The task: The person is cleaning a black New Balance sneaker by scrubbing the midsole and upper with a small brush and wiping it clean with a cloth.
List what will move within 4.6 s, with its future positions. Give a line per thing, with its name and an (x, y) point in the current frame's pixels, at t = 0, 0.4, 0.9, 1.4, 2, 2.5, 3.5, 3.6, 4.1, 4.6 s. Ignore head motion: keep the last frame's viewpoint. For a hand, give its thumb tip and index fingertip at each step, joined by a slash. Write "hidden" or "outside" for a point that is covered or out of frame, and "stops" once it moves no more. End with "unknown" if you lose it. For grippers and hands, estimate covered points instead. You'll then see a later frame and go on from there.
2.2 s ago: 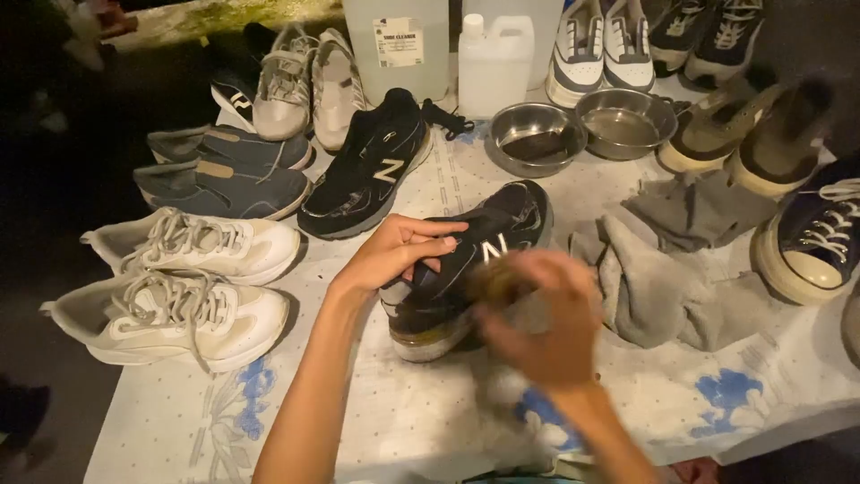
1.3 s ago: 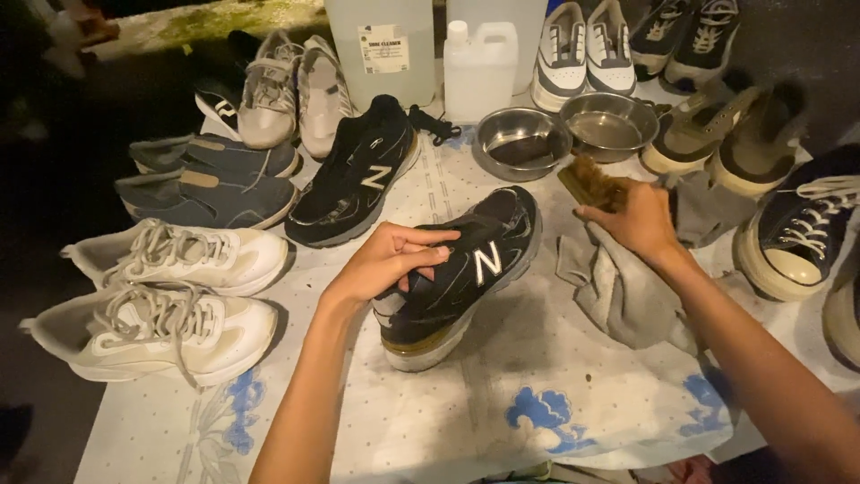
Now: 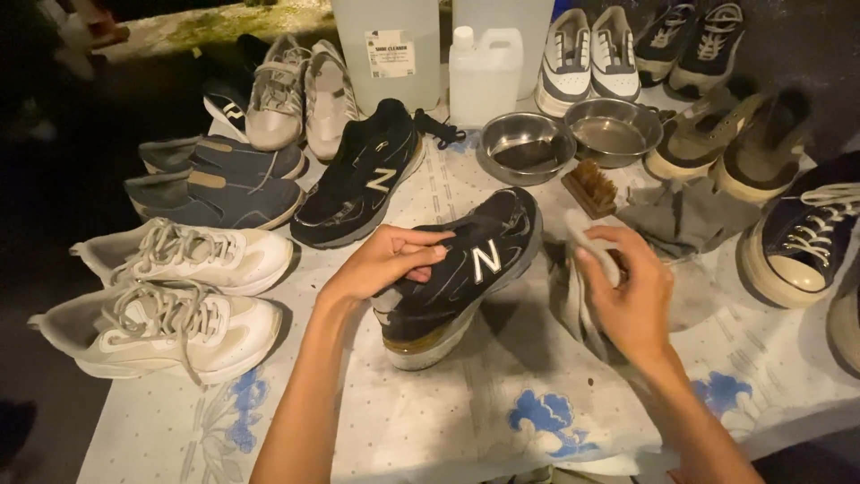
light gray cloth: (607, 296) (634, 295) (625, 298) (628, 299) (613, 302) (608, 311) (623, 311) stops
left hand: (448, 255)/(452, 232) (450, 258)/(454, 234) (441, 250)/(445, 231) (433, 245)/(436, 226) (435, 246)/(440, 227) (434, 243)/(438, 225) (442, 248)/(447, 227) stops
right hand: (582, 249)/(587, 237) (548, 254)/(537, 228) (551, 273)/(539, 241) (531, 293)/(506, 282) (511, 307)/(495, 261) (512, 298)/(500, 253) (549, 263)/(529, 233) (538, 267)/(515, 242) (517, 240)/(508, 223) (524, 241)/(516, 221)

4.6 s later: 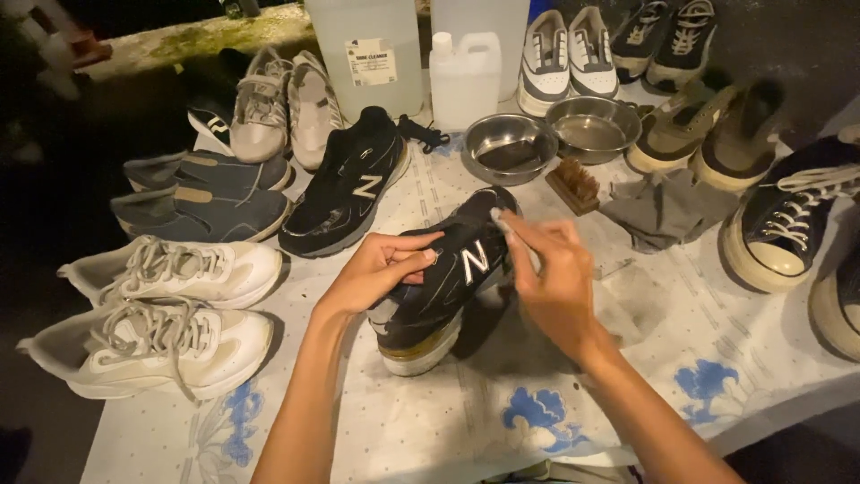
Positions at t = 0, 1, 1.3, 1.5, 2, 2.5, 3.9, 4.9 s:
light gray cloth: (601, 309) (593, 301) (597, 304) (591, 305) (583, 308) (582, 307) (555, 307) (558, 303)
right hand: (508, 241)/(499, 222) (471, 256)/(465, 241) (498, 244)/(484, 226) (463, 277)/(451, 249) (462, 292)/(450, 267) (508, 260)/(498, 236) (453, 322)/(423, 300) (458, 306)/(449, 300)

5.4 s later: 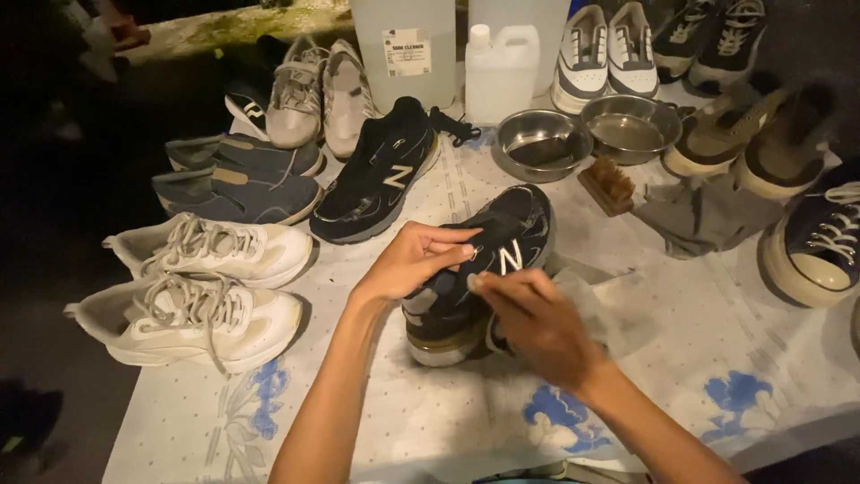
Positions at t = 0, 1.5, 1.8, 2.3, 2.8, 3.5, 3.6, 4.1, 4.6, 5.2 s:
left hand: (473, 253)/(479, 229) (456, 245)/(462, 224) (455, 242)/(461, 219) (457, 245)/(461, 223) (454, 242)/(464, 228) (451, 240)/(460, 225) (448, 239)/(459, 224) (444, 237)/(449, 217) stops
right hand: (494, 299)/(479, 283) (492, 300)/(482, 285) (484, 295)/(473, 284) (502, 262)/(489, 252) (472, 304)/(453, 300) (473, 312)/(459, 304) (492, 297)/(476, 287) (512, 293)/(496, 273) (509, 276)/(500, 267) (484, 308)/(477, 297)

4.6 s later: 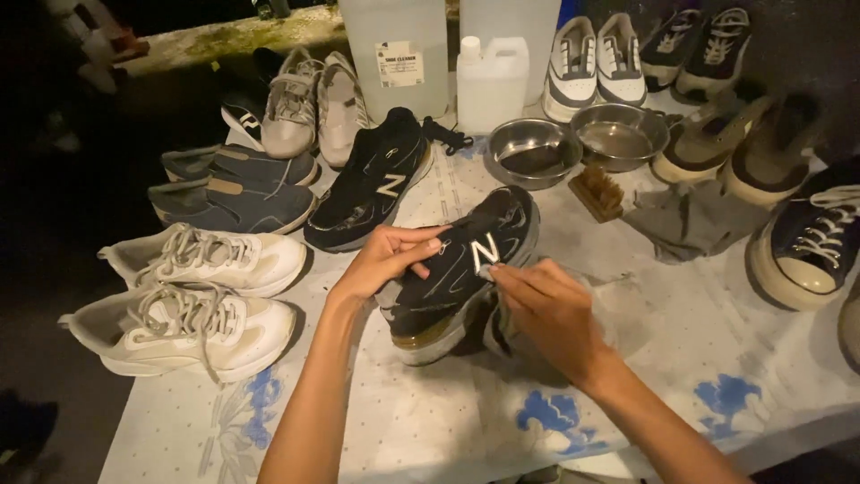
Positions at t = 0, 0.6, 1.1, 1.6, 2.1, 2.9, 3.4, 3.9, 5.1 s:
light gray cloth: (578, 309) (576, 308) (574, 306) (564, 313) (566, 312) (575, 310) (576, 309) (559, 317) (538, 316)
right hand: (501, 283)/(492, 274) (476, 315)/(469, 304) (479, 309)/(469, 295) (498, 267)/(496, 262) (501, 282)/(499, 279) (487, 280)/(488, 276) (484, 288)/(489, 289) (496, 281)/(499, 271) (490, 259)/(480, 255)

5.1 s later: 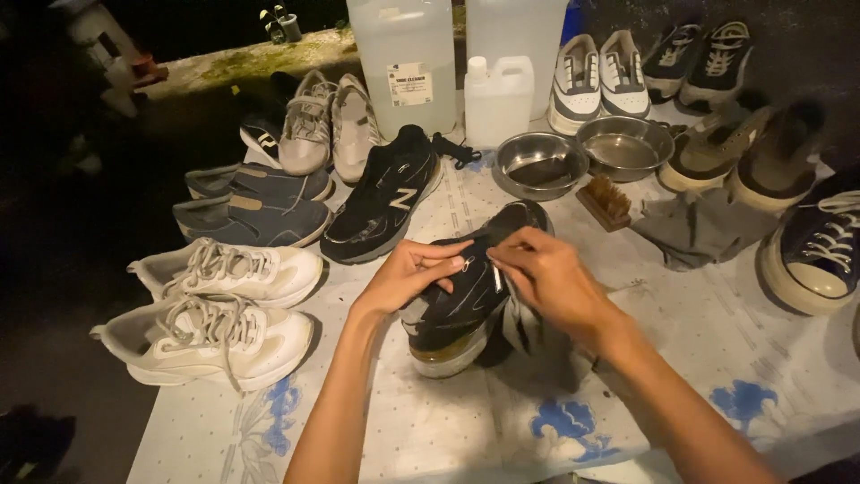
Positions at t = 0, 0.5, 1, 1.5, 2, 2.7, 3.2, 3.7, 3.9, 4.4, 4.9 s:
left hand: (461, 266)/(468, 242) (462, 264)/(471, 240) (473, 272)/(482, 247) (481, 275)/(487, 251) (480, 276)/(488, 254) (480, 274)/(487, 251) (471, 273)/(479, 250) (474, 273)/(481, 250) (468, 269)/(475, 247) (458, 266)/(465, 244) (453, 263)/(458, 243)
right hand: (501, 268)/(491, 264) (512, 267)/(505, 262) (522, 270)/(512, 264) (538, 267)/(531, 260) (529, 272)/(518, 274) (537, 268)/(532, 264) (527, 282)/(524, 270) (548, 279)/(543, 272) (560, 262)/(555, 256) (547, 262)/(543, 255) (545, 259)/(543, 257)

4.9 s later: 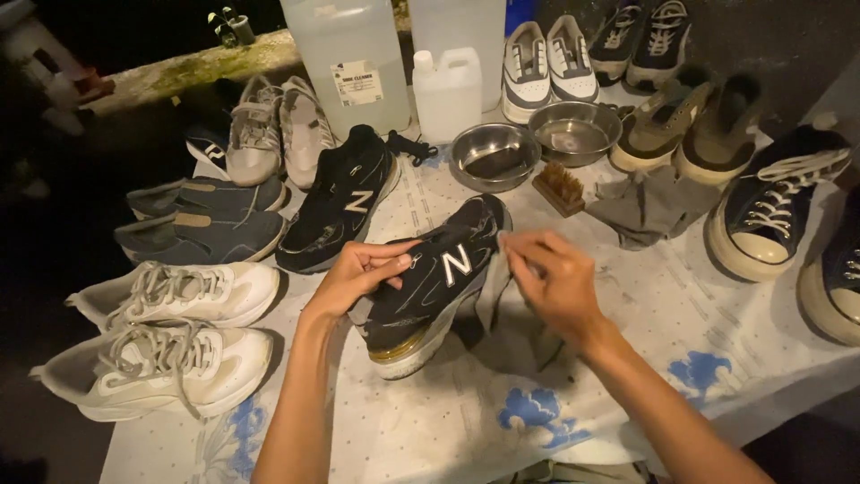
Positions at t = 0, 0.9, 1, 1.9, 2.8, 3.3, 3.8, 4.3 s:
light gray cloth: (517, 313) (513, 318) (538, 304) (536, 308) (527, 310) (508, 314) (518, 310) (516, 308)
right hand: (499, 251)/(498, 249) (477, 276)/(477, 276) (456, 313)/(459, 306) (453, 321)/(447, 310) (428, 308)/(417, 304) (444, 290)/(431, 273) (422, 310)/(408, 302) (440, 296)/(427, 293)

